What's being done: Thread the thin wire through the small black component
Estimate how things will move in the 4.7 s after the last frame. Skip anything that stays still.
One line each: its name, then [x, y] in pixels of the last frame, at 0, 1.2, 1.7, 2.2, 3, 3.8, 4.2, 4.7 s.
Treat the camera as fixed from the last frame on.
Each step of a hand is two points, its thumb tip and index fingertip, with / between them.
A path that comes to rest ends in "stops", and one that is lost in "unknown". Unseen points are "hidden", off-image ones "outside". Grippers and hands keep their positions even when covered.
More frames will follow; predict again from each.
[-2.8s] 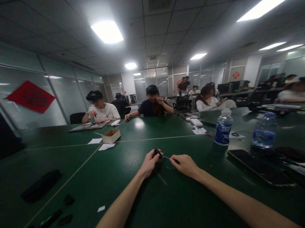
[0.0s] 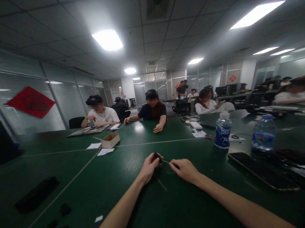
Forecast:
thin metal wire tool with black handle: [169, 163] [171, 162] [171, 163] [174, 156] [170, 160] stops
left hand: [160, 158]/[160, 156] [160, 158]/[161, 156] [162, 159]/[162, 158] [164, 161]/[165, 160] [160, 156]/[159, 156] stops
right hand: [170, 164]/[171, 168] [171, 163]/[171, 166] [172, 163]/[172, 167] [174, 156]/[173, 159] [171, 160]/[170, 162] [170, 162]/[170, 165] stops

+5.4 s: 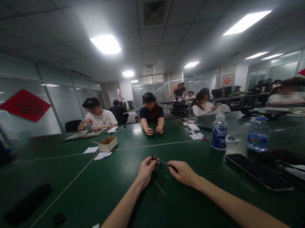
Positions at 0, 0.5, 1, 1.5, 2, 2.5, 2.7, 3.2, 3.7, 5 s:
left hand: [157, 160]/[156, 156] [156, 159]/[155, 155] [156, 159]/[156, 156] [157, 159]/[156, 155] [159, 161]/[159, 158] [157, 159]/[158, 159] [163, 164]/[163, 163] [157, 159]/[157, 156] stops

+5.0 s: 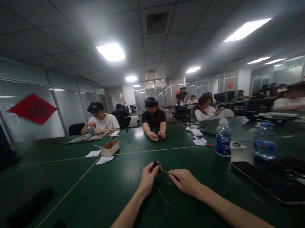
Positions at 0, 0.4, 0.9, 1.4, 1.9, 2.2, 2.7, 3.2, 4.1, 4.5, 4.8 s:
small black component: [157, 165] [157, 166] [164, 172] [156, 165] stops
thin metal wire tool with black handle: [168, 172] [168, 173] [171, 165] [170, 170] [170, 170] stops
left hand: [159, 165]/[159, 162] [159, 166]/[160, 163] [168, 173]/[168, 173] [158, 164]/[158, 162] [159, 166]/[157, 161] [159, 167]/[156, 160] [160, 167]/[157, 161] [160, 167]/[157, 160] [161, 167]/[162, 165] [161, 166]/[161, 163] [160, 167]/[160, 163]
right hand: [171, 176]/[169, 178] [170, 176]/[168, 178] [173, 169]/[170, 172] [171, 172]/[169, 175] [171, 173]/[170, 176] [171, 173]/[169, 176] [171, 173]/[170, 176] [171, 176]/[169, 177] [172, 174]/[171, 176] [172, 174]/[171, 177] [172, 175]/[172, 179]

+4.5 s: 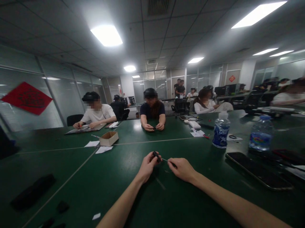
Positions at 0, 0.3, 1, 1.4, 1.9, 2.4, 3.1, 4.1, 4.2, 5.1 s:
thin metal wire tool with black handle: [168, 161] [167, 162] [167, 161] [167, 163] [165, 156] [165, 157] [163, 162] stops
left hand: [158, 156]/[158, 153] [158, 156]/[158, 153] [158, 156]/[158, 154] [159, 157]/[160, 157] [160, 156]/[161, 158] [151, 152]/[155, 153] [152, 152]/[152, 150] [151, 152]/[150, 147] [151, 152]/[150, 147] [155, 155]/[152, 151]
right hand: [169, 163]/[168, 166] [169, 164]/[169, 168] [169, 164]/[169, 168] [167, 165]/[170, 172] [166, 158]/[166, 167] [166, 158]/[165, 166] [163, 164]/[162, 168] [164, 165]/[161, 168] [164, 165]/[161, 168] [164, 166]/[162, 172]

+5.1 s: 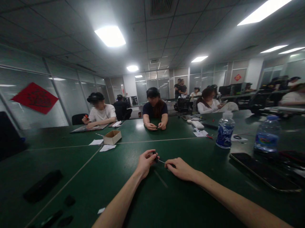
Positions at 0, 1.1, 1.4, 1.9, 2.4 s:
small black component: [155, 156] [159, 157] [154, 159] [151, 163] hidden
thin metal wire tool with black handle: [165, 163] [167, 154] [184, 146] [182, 148] [177, 152]
left hand: [158, 154]/[155, 150] [161, 156]/[160, 156] [154, 153]/[154, 152] [155, 154]/[152, 158] [171, 165]/[169, 160]
right hand: [167, 164]/[165, 170] [168, 156]/[166, 161] [184, 147]/[181, 150] [181, 156]/[184, 154] [179, 159]/[179, 158]

